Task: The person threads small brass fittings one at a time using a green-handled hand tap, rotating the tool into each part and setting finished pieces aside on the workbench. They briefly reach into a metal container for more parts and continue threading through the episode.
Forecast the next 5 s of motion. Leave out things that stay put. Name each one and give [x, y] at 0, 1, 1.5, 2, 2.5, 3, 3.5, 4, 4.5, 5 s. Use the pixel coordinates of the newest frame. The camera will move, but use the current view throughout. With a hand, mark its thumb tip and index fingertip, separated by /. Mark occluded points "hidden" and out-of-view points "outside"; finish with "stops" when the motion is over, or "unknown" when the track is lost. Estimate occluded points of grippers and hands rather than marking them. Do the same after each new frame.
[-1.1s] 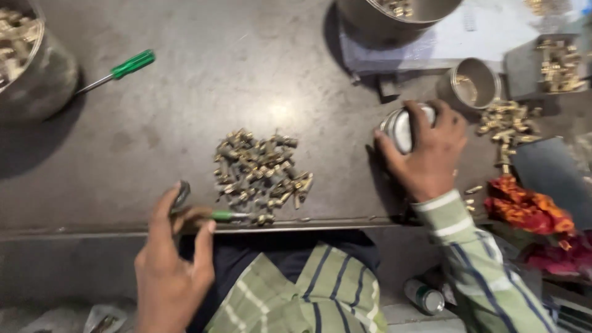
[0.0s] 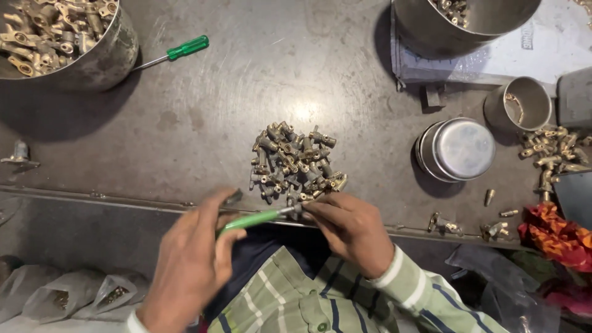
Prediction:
green-handled hand tap: [252, 220] [316, 244] [398, 270] [407, 292] [400, 276] [311, 229] [330, 230] [319, 239] [324, 240] [320, 243]
flanged brass fitting: [299, 212] [392, 222] [452, 228] [452, 228] [452, 228] [405, 187] [401, 203] [391, 215] [391, 201] [382, 208]
small brass spindle: hidden [348, 202] [371, 188] [360, 219] [365, 198] [380, 192] hidden hidden hidden hidden
left hand: [234, 234]/[232, 191] [302, 256]/[281, 210] [322, 265]/[311, 208] [332, 259]/[342, 216] [339, 267]/[328, 210] [293, 238]/[273, 210] [308, 240]/[311, 216] [295, 244]/[288, 206] [305, 248]/[298, 214] [293, 248]/[288, 222]
right hand: [316, 221]/[309, 202] [399, 197]/[373, 189] [394, 234]/[378, 206] [400, 252]/[371, 227] [395, 239]/[365, 217] [426, 183]/[402, 172] [416, 204]/[394, 180] [402, 216]/[394, 191] [401, 202]/[392, 180] [392, 209]/[382, 195]

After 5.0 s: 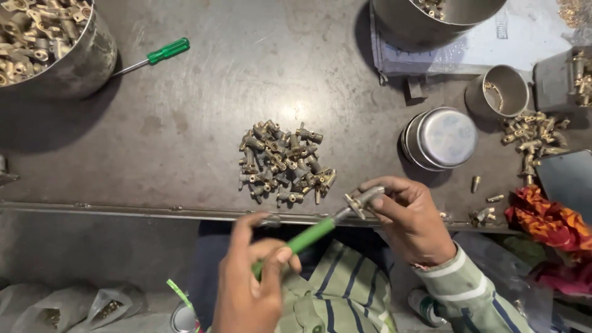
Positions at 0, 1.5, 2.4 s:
green-handled hand tap: [303, 240] [296, 235] [341, 117]
flanged brass fitting: [364, 200] [362, 207] [417, 78]
left hand: [277, 248]/[270, 222] [286, 244]/[269, 216] [322, 132]/[304, 79]
right hand: [374, 200]/[363, 188] [370, 212]/[367, 197] [386, 187]/[379, 178]

